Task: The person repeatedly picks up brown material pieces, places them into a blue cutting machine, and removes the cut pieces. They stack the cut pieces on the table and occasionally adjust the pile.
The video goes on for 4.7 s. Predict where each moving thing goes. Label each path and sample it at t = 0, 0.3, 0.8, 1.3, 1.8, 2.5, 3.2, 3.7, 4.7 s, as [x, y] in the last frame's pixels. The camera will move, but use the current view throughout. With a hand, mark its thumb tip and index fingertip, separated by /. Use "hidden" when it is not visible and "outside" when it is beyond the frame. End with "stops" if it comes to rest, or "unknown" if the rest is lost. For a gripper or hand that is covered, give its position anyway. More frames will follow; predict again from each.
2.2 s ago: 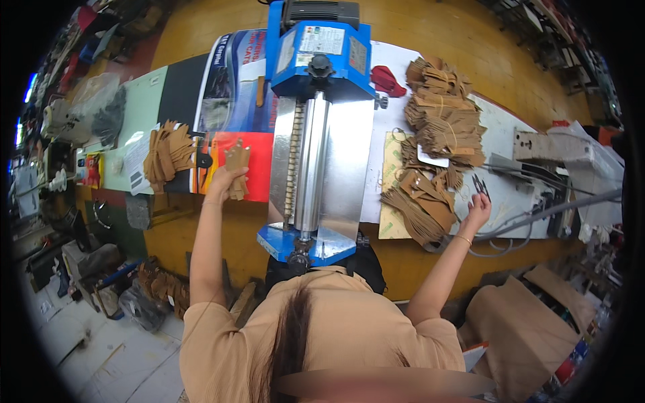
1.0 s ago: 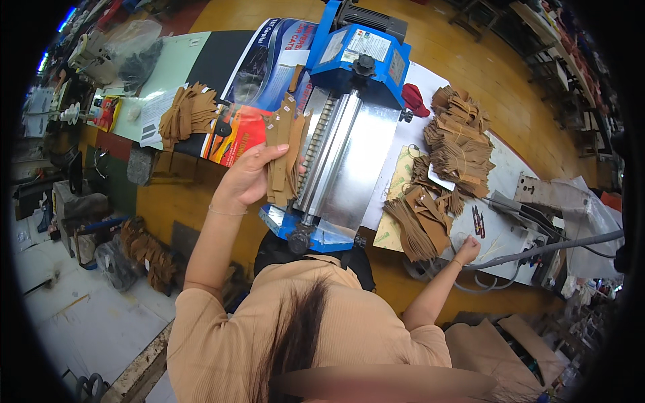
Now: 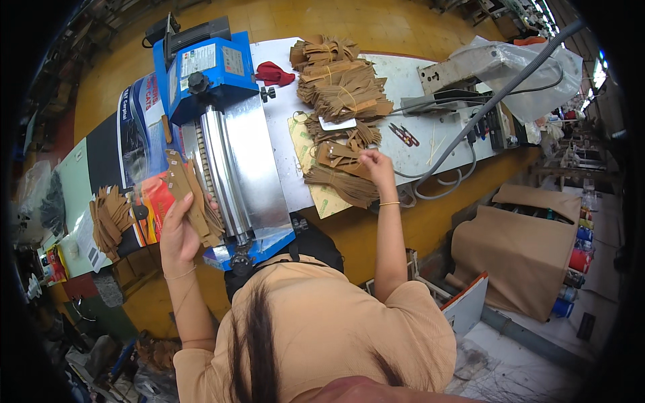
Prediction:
stack of brown leather strips: [193, 198] [198, 200] [222, 195] [219, 202] [212, 188] [222, 201] [220, 203] [230, 203] [235, 199]
left hand: [186, 195]/[199, 185] [191, 196]/[203, 187] [220, 188]/[230, 178] [216, 193]/[220, 180] [207, 191]/[225, 180] [213, 192]/[227, 185] [218, 200]/[227, 185] [232, 203]/[239, 188] [233, 197]/[241, 184]
right hand: [362, 155]/[362, 153] [362, 167]/[364, 169] [305, 168]/[302, 163] [245, 203]/[250, 196] [228, 216]/[227, 208] [244, 176]/[247, 174] [233, 181]/[229, 176] [244, 186]/[240, 172] [262, 192]/[259, 180]

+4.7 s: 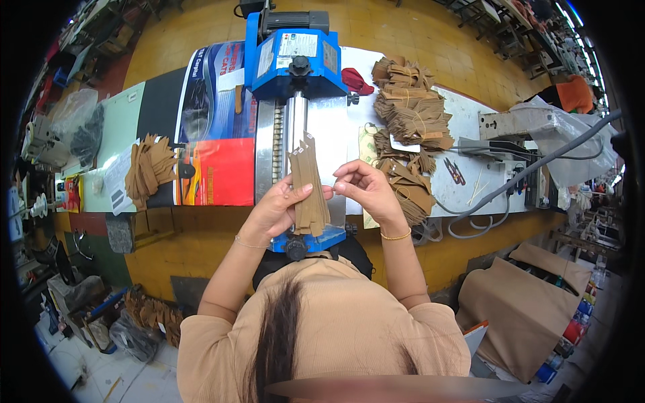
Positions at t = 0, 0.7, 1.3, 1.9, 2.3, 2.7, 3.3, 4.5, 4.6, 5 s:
stack of brown leather strips: [307, 186] [302, 186] [309, 190] [313, 192] [307, 187] [303, 182] [315, 188] [246, 184] [228, 176] [207, 166]
left hand: [309, 183]/[315, 174] [305, 185]/[311, 174] [309, 190]/[315, 178] [313, 189]/[319, 177] [309, 186]/[315, 177] [304, 178]/[310, 171] [322, 189]/[328, 170] [242, 182]/[250, 171] [223, 175]/[230, 167] [205, 166]/[197, 158]
right hand: [337, 187]/[336, 175] [341, 189]/[339, 172] [335, 188]/[334, 171] [333, 187]/[334, 170] [357, 192]/[354, 176] [345, 198]/[350, 196] [349, 191]/[350, 154] [331, 186]/[339, 191] [336, 185]/[339, 188] [417, 185]/[420, 174]

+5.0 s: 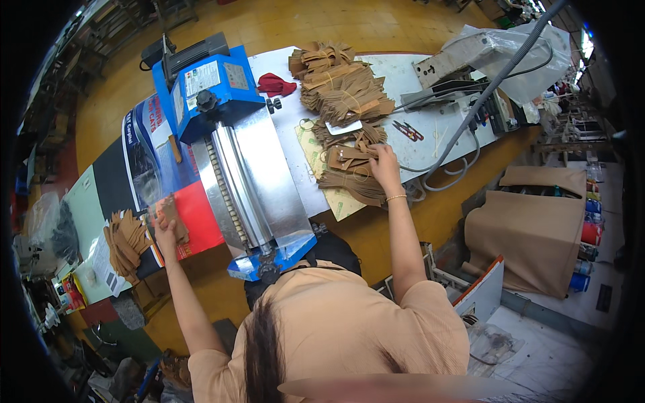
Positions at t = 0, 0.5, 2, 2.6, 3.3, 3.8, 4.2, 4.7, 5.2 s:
bundle of brown leather strips: [352, 158] [358, 149] [302, 192] [296, 193] [299, 196] [306, 189] [313, 197] [322, 197] [349, 196]
single brown leather strip: hidden hidden hidden hidden hidden hidden hidden [385, 154] [396, 190]
left hand: [173, 220]/[163, 216] [168, 207]/[149, 201] [300, 171]/[320, 180] [278, 159]/[298, 170] [291, 167]/[305, 176] [302, 180]/[313, 170] [303, 180]/[315, 182] [313, 177]/[336, 186] [346, 184]/[352, 199]
right hand: [373, 160]/[372, 148] [369, 159]/[372, 147] [319, 200]/[319, 192] [311, 217]/[317, 211] [359, 170]/[361, 170] [338, 185]/[336, 174] [323, 201]/[317, 191] [382, 162]/[377, 158] [399, 177]/[393, 176]

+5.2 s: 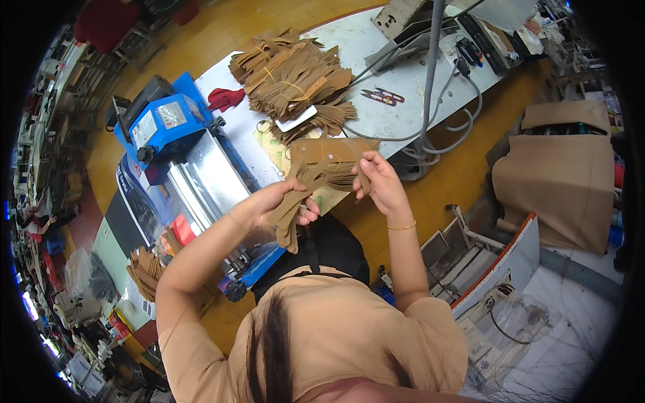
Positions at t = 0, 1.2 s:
bundle of brown leather strips: [291, 205] [314, 173]
left hand: [302, 184]/[313, 198] [275, 157]/[267, 136]
right hand: [363, 160]/[359, 160] [334, 172]/[334, 174]

